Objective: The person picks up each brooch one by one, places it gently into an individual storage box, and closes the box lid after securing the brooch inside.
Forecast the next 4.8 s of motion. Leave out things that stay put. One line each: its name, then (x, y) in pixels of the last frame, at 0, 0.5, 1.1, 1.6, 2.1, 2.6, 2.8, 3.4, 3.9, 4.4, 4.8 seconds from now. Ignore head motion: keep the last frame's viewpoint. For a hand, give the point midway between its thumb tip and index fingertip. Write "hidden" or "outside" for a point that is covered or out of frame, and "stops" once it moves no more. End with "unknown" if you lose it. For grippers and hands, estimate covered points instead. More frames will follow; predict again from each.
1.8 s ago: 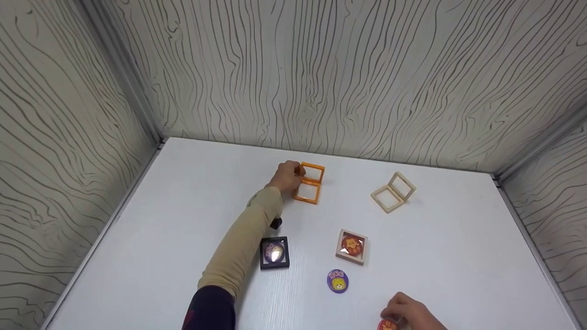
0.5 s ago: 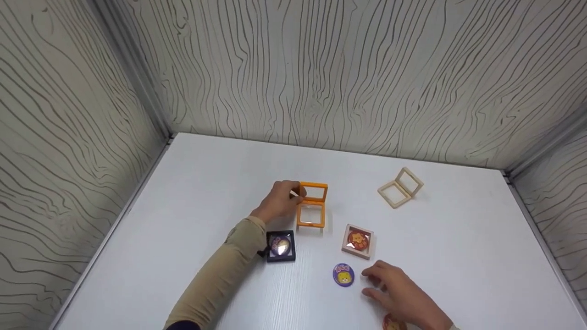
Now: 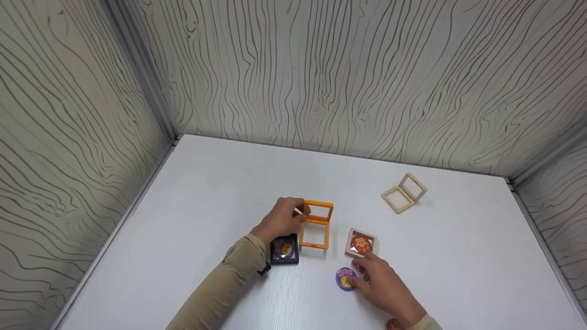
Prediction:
orange hinged storage box: (316, 226) (316, 242) (323, 259) (329, 273) stops
round purple brooch: (347, 279) (347, 281) (362, 283) (356, 284) (335, 281) (330, 279) stops
left hand: (315, 224) (315, 239) unknown
right hand: (354, 280) (353, 285) (371, 285) (368, 286) (349, 282) (344, 280) (343, 281) (342, 282) (351, 266) (350, 255) (349, 259)

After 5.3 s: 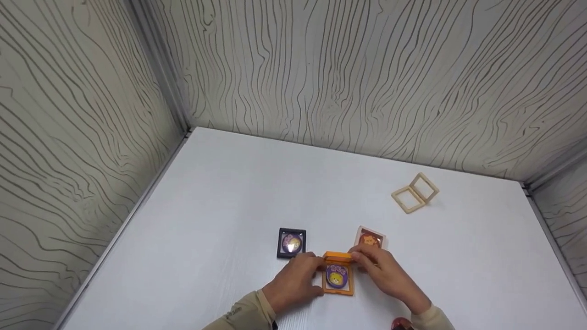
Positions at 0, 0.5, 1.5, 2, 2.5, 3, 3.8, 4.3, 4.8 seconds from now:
orange hinged storage box: (338, 274) (337, 276) (338, 277) (337, 278) (338, 278) (337, 277) (333, 266) stops
round purple brooch: (337, 277) (337, 277) (337, 277) (337, 278) (337, 279) (337, 278) (332, 266) stops
left hand: (332, 288) (329, 281) (332, 288) (334, 293) (333, 293) (332, 293) (332, 275) (362, 289) (387, 325)
right hand: (357, 262) (355, 278) (350, 300) (350, 302) (350, 302) (350, 302) (406, 245) (433, 225) (438, 212)

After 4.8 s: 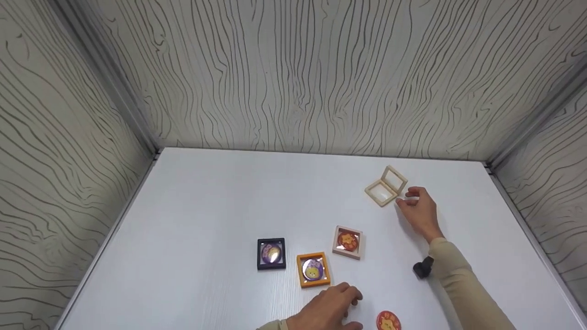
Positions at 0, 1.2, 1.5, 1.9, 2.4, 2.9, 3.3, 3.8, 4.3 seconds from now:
beige hinged storage box: (386, 187) (386, 190) (386, 195) (390, 204) (393, 219) (393, 238) (391, 255) (389, 269) (386, 285)
round red star brooch: (389, 322) (389, 321) (387, 323) (384, 323) (381, 317) (373, 309) (372, 303) (372, 299) (375, 296)
left hand: (370, 320) (397, 329) outside (389, 326) (385, 316) (377, 306) (376, 300) stops
right hand: (410, 202) (405, 200) (405, 204) (408, 211) (411, 225) (411, 243) (409, 256) (407, 271) (402, 284)

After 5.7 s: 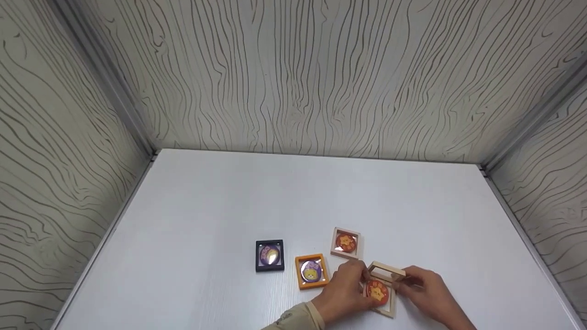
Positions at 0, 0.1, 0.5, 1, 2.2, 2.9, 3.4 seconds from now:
right hand: (398, 288) (397, 286) (400, 271) (402, 272) (398, 295) (394, 314) (393, 318)

